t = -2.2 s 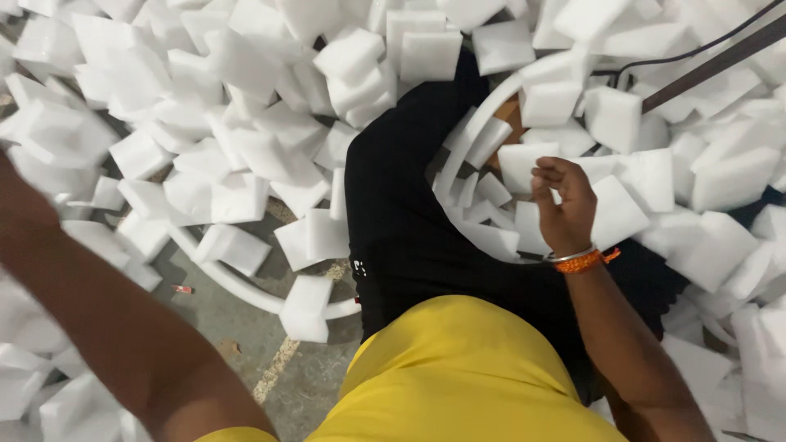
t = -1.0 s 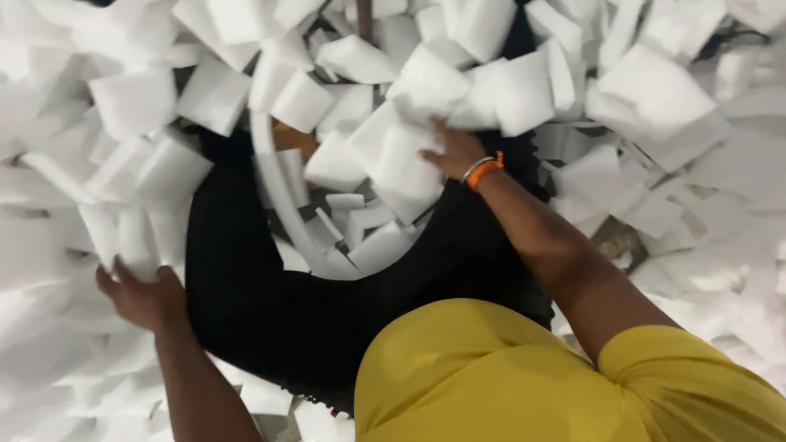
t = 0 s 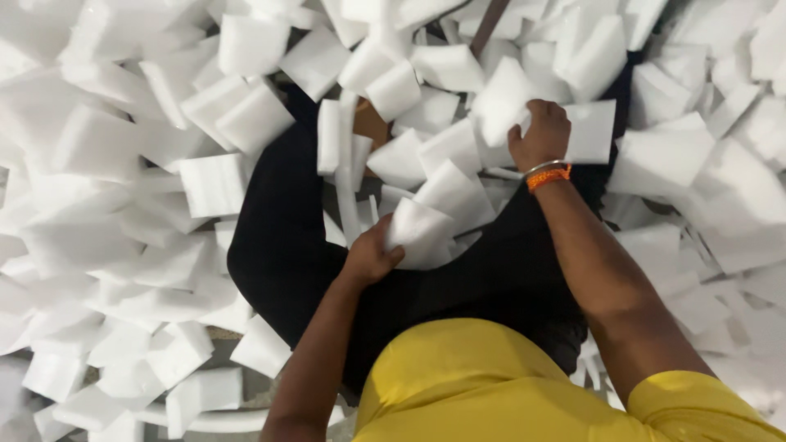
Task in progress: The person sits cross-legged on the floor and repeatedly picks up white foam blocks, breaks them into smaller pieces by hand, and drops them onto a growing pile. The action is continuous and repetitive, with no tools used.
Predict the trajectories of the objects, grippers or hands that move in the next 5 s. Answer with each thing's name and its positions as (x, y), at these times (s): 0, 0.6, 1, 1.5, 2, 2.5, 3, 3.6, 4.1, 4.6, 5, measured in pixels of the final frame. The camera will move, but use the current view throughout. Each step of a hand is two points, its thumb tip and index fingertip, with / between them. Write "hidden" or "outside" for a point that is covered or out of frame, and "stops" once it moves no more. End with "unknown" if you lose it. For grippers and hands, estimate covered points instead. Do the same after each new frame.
white foam block: (420, 233) (423, 228) (420, 229) (429, 234) (432, 234) (427, 230) (402, 184) (403, 181) (388, 190) (376, 185) (383, 176)
white L-shaped foam piece: hidden hidden hidden outside outside (401, 14) (457, 196) (475, 157) (450, 176) (438, 181) (444, 173)
white foam block: hidden hidden (406, 4) (473, 145) (481, 151) hidden hidden hidden hidden hidden hidden
left hand: (403, 253)/(394, 213) (407, 253)/(395, 215) (406, 251)/(393, 214) (412, 251)/(394, 214) (416, 250)/(402, 217) (416, 246)/(393, 214) (410, 211)/(391, 186) (414, 215)/(382, 181) (382, 204)/(365, 154) (395, 219)/(376, 163) (391, 193)/(359, 139)
right hand: (516, 128)/(527, 106) (419, 47)/outside (399, 73)/(392, 25) (491, 172)/(509, 141) (523, 131)/(537, 116) (402, 71)/(385, 57) (466, 254)/(463, 206) (453, 209)/(480, 162) (452, 208)/(478, 142) (444, 216)/(477, 142) (461, 197)/(491, 133)

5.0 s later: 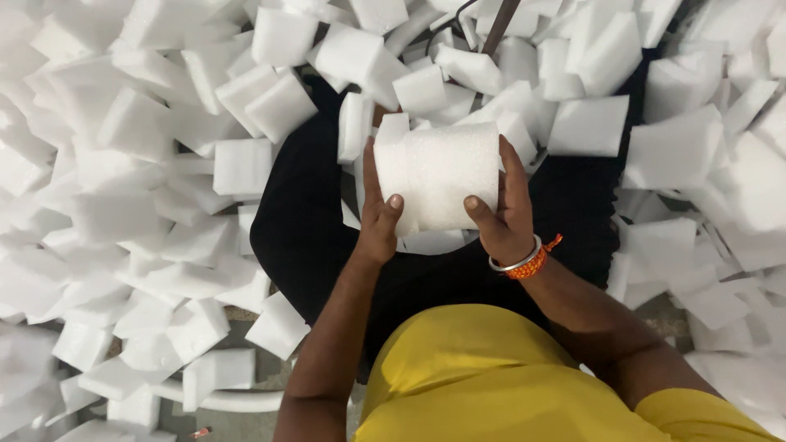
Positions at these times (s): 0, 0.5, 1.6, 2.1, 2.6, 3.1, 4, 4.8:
white foam block: (392, 178) (386, 98) outside (399, 91) (389, 112) (405, 83) outside (404, 99)
white L-shaped foam piece: (452, 176) (446, 86) outside (447, 74) (442, 92) (454, 73) outside (449, 82)
left hand: (400, 194)/(369, 142) (377, 96)/(385, 81) (361, 2)/outside (396, 96)/(378, 56) (430, 138)/(374, 81) (405, 88)/(386, 55) outside (408, 121)/(379, 77)
right hand: (468, 198)/(498, 137) (472, 74)/(466, 43) outside (464, 63)/(463, 27) (458, 96)/(468, 37) (470, 69)/(490, 16) outside (459, 79)/(468, 35)

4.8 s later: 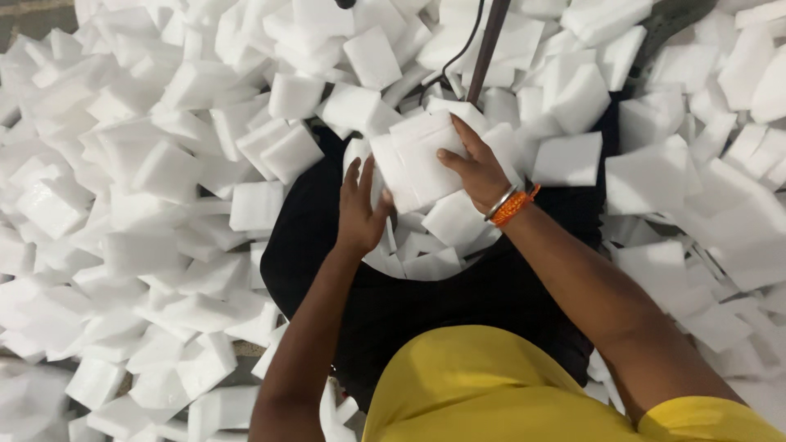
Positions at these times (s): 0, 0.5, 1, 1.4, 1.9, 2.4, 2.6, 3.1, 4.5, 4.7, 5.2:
white foam block: (391, 169) (386, 190) (369, 170) (272, 193) outside hidden hidden hidden hidden hidden hidden
white L-shaped foam piece: (432, 153) (430, 181) (416, 148) (313, 174) hidden hidden hidden hidden hidden hidden hidden
white foam block: hidden hidden hidden hidden hidden (180, 300) (183, 286) (423, 256) (423, 256) (425, 256) (418, 249)
left hand: (393, 188)/(369, 151) (360, 205)/(383, 203) (345, 179)/(391, 174) (237, 209)/(281, 208) (88, 363)/(80, 376) (205, 308)/(169, 313) (181, 317)/(156, 321) (384, 254)/(388, 242) (413, 247)/(397, 235) (411, 248)/(396, 237) (399, 245)/(380, 226)
right hand: (438, 151)/(446, 114) (458, 180)/(465, 138) (452, 143)/(453, 118) (456, 166)/(447, 165) (457, 190)/(455, 192) (491, 222)/(489, 219) (493, 214)/(491, 210) (426, 272)/(433, 216) unknown

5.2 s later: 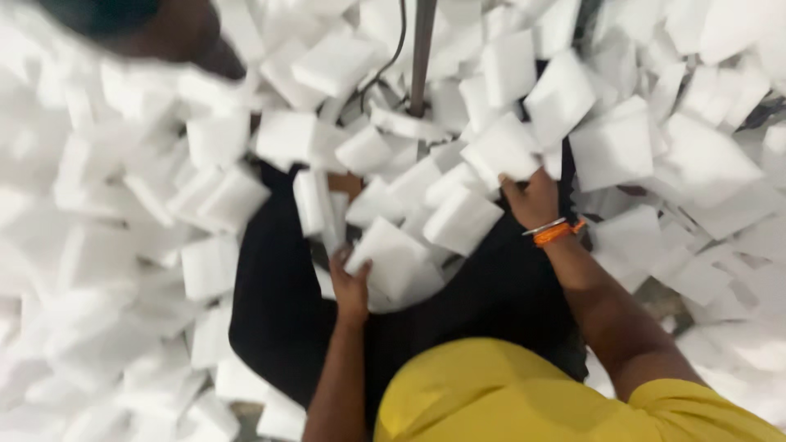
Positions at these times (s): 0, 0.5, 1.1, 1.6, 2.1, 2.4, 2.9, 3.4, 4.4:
white foam block: (391, 258) (365, 300) (374, 312) (342, 285) (292, 174) (234, 91) (243, 106) (307, 193) (318, 204)
white L-shaped foam piece: (504, 150) (401, 248) (408, 262) (389, 266) (336, 147) (299, 52) (295, 64) (351, 162) (368, 179)
left hand: (370, 261)/(345, 245) (361, 306)/(336, 259) (383, 326)/(343, 262) (353, 296)/(324, 243) (278, 181)/(283, 153) (233, 97)/(197, 62) (217, 98)/(207, 56) (293, 194)/(272, 160) (327, 213)/(289, 169)
right hand: (495, 181)/(512, 156) (428, 254)/(438, 202) (426, 275)/(429, 217) (414, 268)/(413, 215) (363, 141)/(349, 103) (319, 17)/outside (315, 55)/(306, 5) (366, 152)/(356, 125) (377, 175)/(386, 116)

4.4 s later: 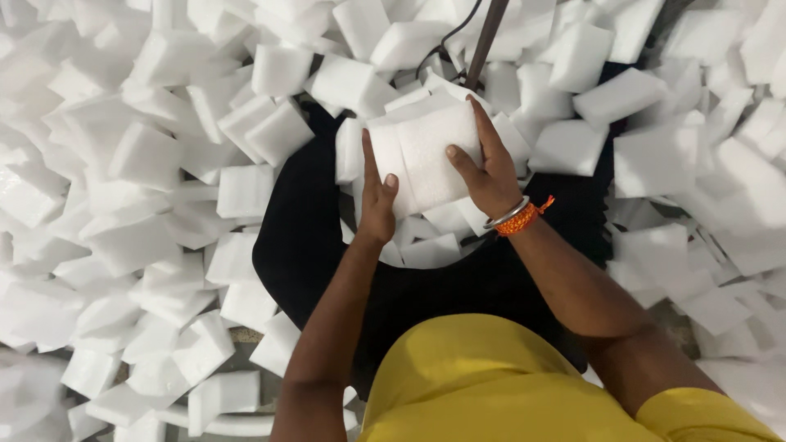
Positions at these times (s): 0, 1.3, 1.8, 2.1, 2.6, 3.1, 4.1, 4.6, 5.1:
white foam block: (387, 166) (357, 41) (369, 115) (373, 137) (363, 154) (382, 162) (362, 109) (349, 18) outside
white L-shaped foam piece: (440, 153) (413, 19) (421, 97) (422, 130) (429, 168) (439, 165) (425, 102) (415, 43) outside
left hand: (397, 172)/(366, 131) (340, 32)/outside (356, 113)/(346, 79) (340, 176)/(333, 128) (371, 183)/(350, 153) (388, 210)/(358, 174) (371, 107)/(355, 110) (351, 4)/(338, 30) outside
right hand: (449, 150)/(471, 99) (422, 5)/outside (427, 90)/(446, 39) (442, 177)/(453, 110) (470, 156)/(449, 157) (466, 162)/(493, 113) (451, 48)/(448, 35) outside/(418, 13) outside

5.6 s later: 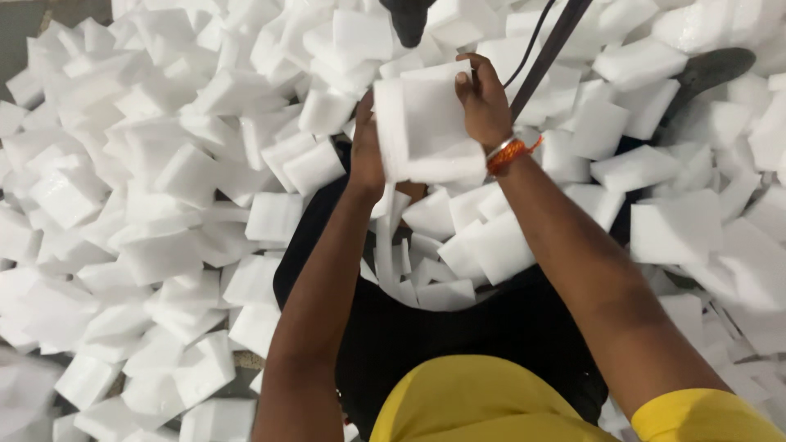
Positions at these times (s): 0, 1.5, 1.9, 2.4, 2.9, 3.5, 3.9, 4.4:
white L-shaped foam piece: (383, 171) (383, 171) (383, 171) (409, 168) (465, 293) (491, 285) (481, 284) (436, 322)
white foam block: (387, 217) (387, 217) (387, 217) (387, 217) (387, 217) (388, 216) (374, 235) (394, 308)
left hand: (372, 115)/(375, 89) (283, 281)/(269, 257) (407, 182)/(372, 162) (395, 183)/(373, 180) (436, 315)/(442, 303) (401, 238)/(372, 209) (376, 261)/(356, 238) (386, 317)/(385, 276)
right hand: (456, 71)/(457, 57) (503, 288)/(510, 275) (527, 292)/(532, 282) (520, 286)/(523, 278) (469, 277)/(482, 248) (496, 296)/(508, 272) (486, 290)/(515, 260) (456, 316)/(475, 271)

